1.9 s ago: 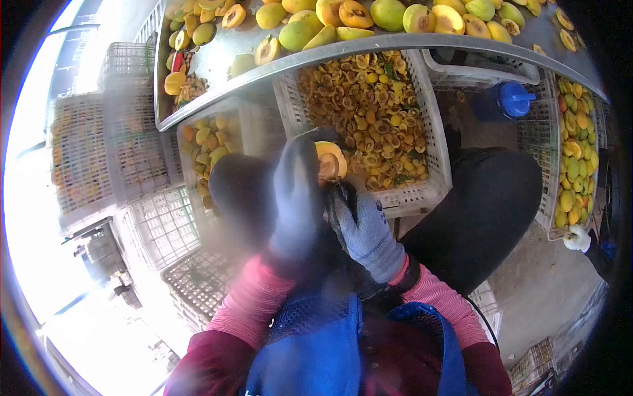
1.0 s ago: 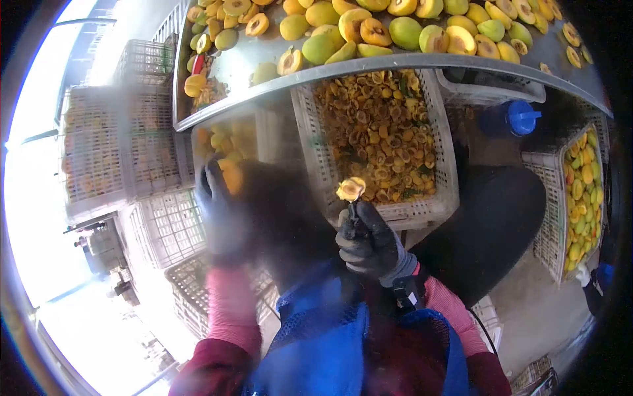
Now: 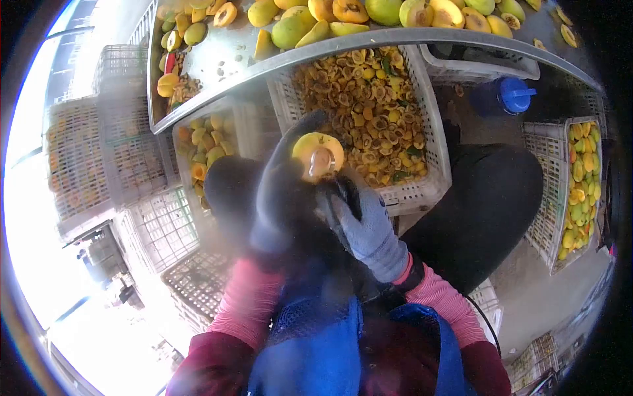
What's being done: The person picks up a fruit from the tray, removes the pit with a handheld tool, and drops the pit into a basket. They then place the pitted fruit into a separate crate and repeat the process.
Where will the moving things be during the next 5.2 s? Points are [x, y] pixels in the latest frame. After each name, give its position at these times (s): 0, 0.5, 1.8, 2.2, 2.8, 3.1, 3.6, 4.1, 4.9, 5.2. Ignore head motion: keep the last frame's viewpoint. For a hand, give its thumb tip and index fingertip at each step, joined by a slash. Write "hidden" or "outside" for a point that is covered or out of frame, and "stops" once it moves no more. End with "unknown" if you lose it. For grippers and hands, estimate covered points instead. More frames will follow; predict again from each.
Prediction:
metal pitting tool with dark handle: [326, 178] [374, 164] [340, 214] [336, 217] [341, 203] [342, 171] [372, 149] [353, 173] [354, 194] [353, 205]
yellow-green peach half: [318, 156] [334, 184] [342, 195] [341, 195] [232, 204] hidden hidden hidden hidden hidden
green-skinned peach half: [264, 45] [264, 45] [264, 45] [264, 45] [264, 45] [264, 45] [274, 40] [340, 148] [351, 171] [351, 177]
peach pit: hidden hidden hidden hidden hidden hidden hidden [355, 156] [353, 179] [353, 186]
left hand: [297, 153]/[316, 123] [331, 174]/[334, 154] [329, 173]/[342, 174] [327, 181]/[336, 175] [243, 196]/[230, 178] [212, 115]/[204, 104] [291, 45]/[276, 18] [338, 148]/[337, 123] [329, 162]/[345, 143] [339, 169]/[344, 157]
right hand: [329, 201]/[333, 178] [354, 190]/[369, 160] [342, 226]/[336, 217] [345, 218]/[336, 247] [353, 194]/[342, 224] [353, 180]/[338, 207] [371, 172]/[360, 179] [353, 199]/[354, 171] [359, 212]/[365, 188] [355, 218]/[357, 196]

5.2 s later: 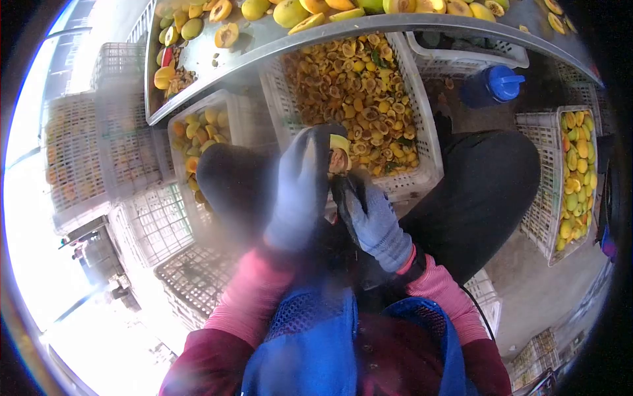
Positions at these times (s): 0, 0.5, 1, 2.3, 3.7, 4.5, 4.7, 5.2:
metal pitting tool with dark handle: [339, 180] [342, 176] [335, 186] [328, 176] [323, 170] [331, 151] [339, 145] [355, 131]
yellow peach half: [226, 36] [226, 36] [226, 36] [226, 36] [325, 146] hidden hidden hidden
peach pit: [338, 160] [339, 155] [336, 169] [324, 158] hidden hidden hidden hidden
left hand: [324, 143]/[329, 133] [317, 137]/[330, 128] [327, 149]/[338, 137] [181, 139]/[170, 132] [312, 131]/[320, 123] [185, 141]/[169, 133] outside outside
right hand: [341, 192]/[344, 173] [343, 190]/[350, 168] [347, 182]/[335, 212] [340, 170]/[325, 195] [325, 176]/[315, 182] [341, 166]/[326, 183] [345, 165]/[328, 181] [360, 146]/[345, 152]

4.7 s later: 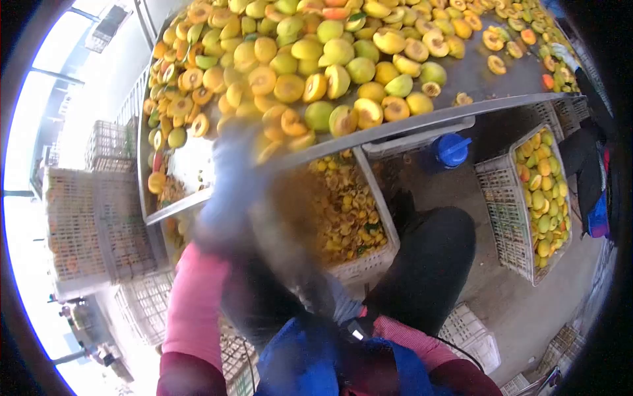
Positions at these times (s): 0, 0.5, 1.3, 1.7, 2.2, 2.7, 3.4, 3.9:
metal pitting tool with dark handle: [305, 254] [318, 240] [336, 238] [330, 242] [321, 247] [316, 262] [303, 282] [302, 284]
yellow peach half: hidden hidden hidden [343, 253] [284, 260] [282, 265] [287, 269] [294, 268]
left hand: [276, 149]/[265, 124] [374, 88]/[372, 72] [398, 76]/[401, 53] [334, 270]/[360, 229] [279, 260]/[280, 241] [266, 259]/[279, 248] [277, 262]/[283, 251] [292, 263]/[294, 250]
right hand: [311, 271]/[300, 282] [322, 252]/[312, 257] [335, 246]/[328, 260] [360, 246]/[344, 246] [307, 269]/[314, 249] [301, 281]/[307, 270] [304, 295]/[305, 280] [311, 279]/[302, 303]

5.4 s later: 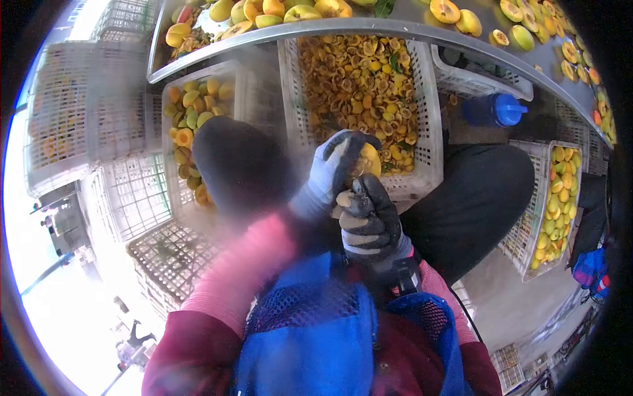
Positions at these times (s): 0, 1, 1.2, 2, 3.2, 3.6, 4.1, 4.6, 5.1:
metal pitting tool with dark handle: [359, 186] [379, 137] [379, 135] [371, 159] [363, 158] [378, 135] [398, 128] [364, 151] [376, 160]
orange-yellow peach half: [333, 8] [346, 6] [351, 1] [377, 133] [190, 109] hidden hidden hidden hidden
yellow-green peach half: [302, 14] [302, 14] [302, 14] [302, 14] [302, 14] [309, 6] [332, 12] [371, 123] [383, 138]
left hand: [365, 147]/[369, 143] [341, 8]/outside [352, 3]/outside [364, 111]/[374, 115] [218, 102]/[199, 88] [329, 9]/outside outside [360, 99]/[369, 97] [388, 124]/[386, 110]
right hand: [371, 178]/[368, 206] [383, 144]/[364, 167] [384, 147]/[367, 167] [368, 176]/[376, 153] [373, 157]/[363, 180] [377, 147]/[359, 165] [405, 145]/[382, 152] [362, 171]/[367, 150] [373, 181]/[369, 158]

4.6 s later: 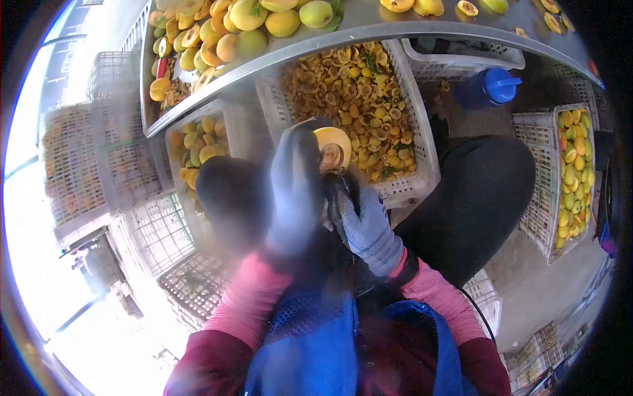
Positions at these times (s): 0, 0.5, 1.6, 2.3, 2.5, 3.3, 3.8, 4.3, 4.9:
metal pitting tool with dark handle: [333, 176] [340, 186] [345, 177] [354, 149] [369, 136] [333, 180] [343, 174] [347, 177] [336, 192]
yellow-green peach half: [331, 149] [345, 163] [264, 154] hidden hidden hidden hidden hidden hidden
large yellow-green peach half: [248, 13] [248, 13] [248, 13] [256, 10] [285, 67] [327, 153] [334, 155] [338, 156] [331, 177]
left hand: [304, 137]/[318, 128] [337, 154]/[337, 137] [249, 177]/[238, 152] [264, 17]/outside [284, 70]/[274, 41] [305, 145]/[314, 131] [310, 160]/[319, 132] [325, 166]/[322, 132] [332, 177]/[332, 150]
right hand: [333, 198]/[339, 173] [339, 209]/[335, 185] [360, 177]/[338, 201] [354, 169]/[344, 186] [350, 176]/[355, 153] [331, 204]/[339, 177] [346, 207]/[345, 183] [352, 202]/[349, 177] [336, 215]/[333, 193]

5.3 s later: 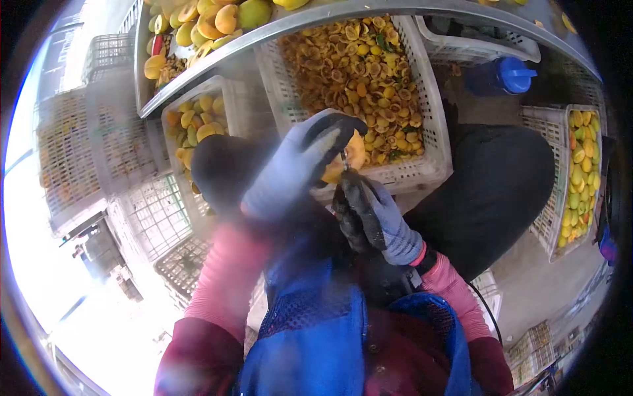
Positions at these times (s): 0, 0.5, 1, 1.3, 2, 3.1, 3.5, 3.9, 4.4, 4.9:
metal pitting tool with dark handle: [345, 168] [348, 185] [339, 192] [342, 189] [357, 167] [347, 149] [353, 154] [354, 163] [349, 187] [345, 175]
large yellow-green peach half: [345, 155] [341, 156] [333, 163] [338, 162] hidden hidden hidden hidden hidden hidden
orange peach half: hidden hidden hidden hidden hidden [349, 117] [355, 126] [359, 141] [348, 156] [195, 151]
peach pit: hidden hidden hidden hidden hidden [348, 126] [356, 133] [355, 145] [345, 160] [339, 152]
left hand: [345, 148]/[355, 125] [343, 152]/[354, 125] [341, 159]/[351, 137] [348, 156]/[357, 135] [168, 179]/[157, 172] [322, 99]/[338, 85] [330, 115]/[339, 96] [343, 123]/[352, 110] [334, 129]/[360, 134] [182, 140]/[182, 125]
right hand: [356, 170]/[339, 190] [359, 175]/[359, 207] [352, 180]/[353, 209] [352, 180]/[357, 214] [372, 164]/[351, 191] [349, 176]/[361, 141] [359, 178]/[367, 146] [357, 178]/[349, 167] [358, 172]/[354, 206] [359, 167]/[342, 196]

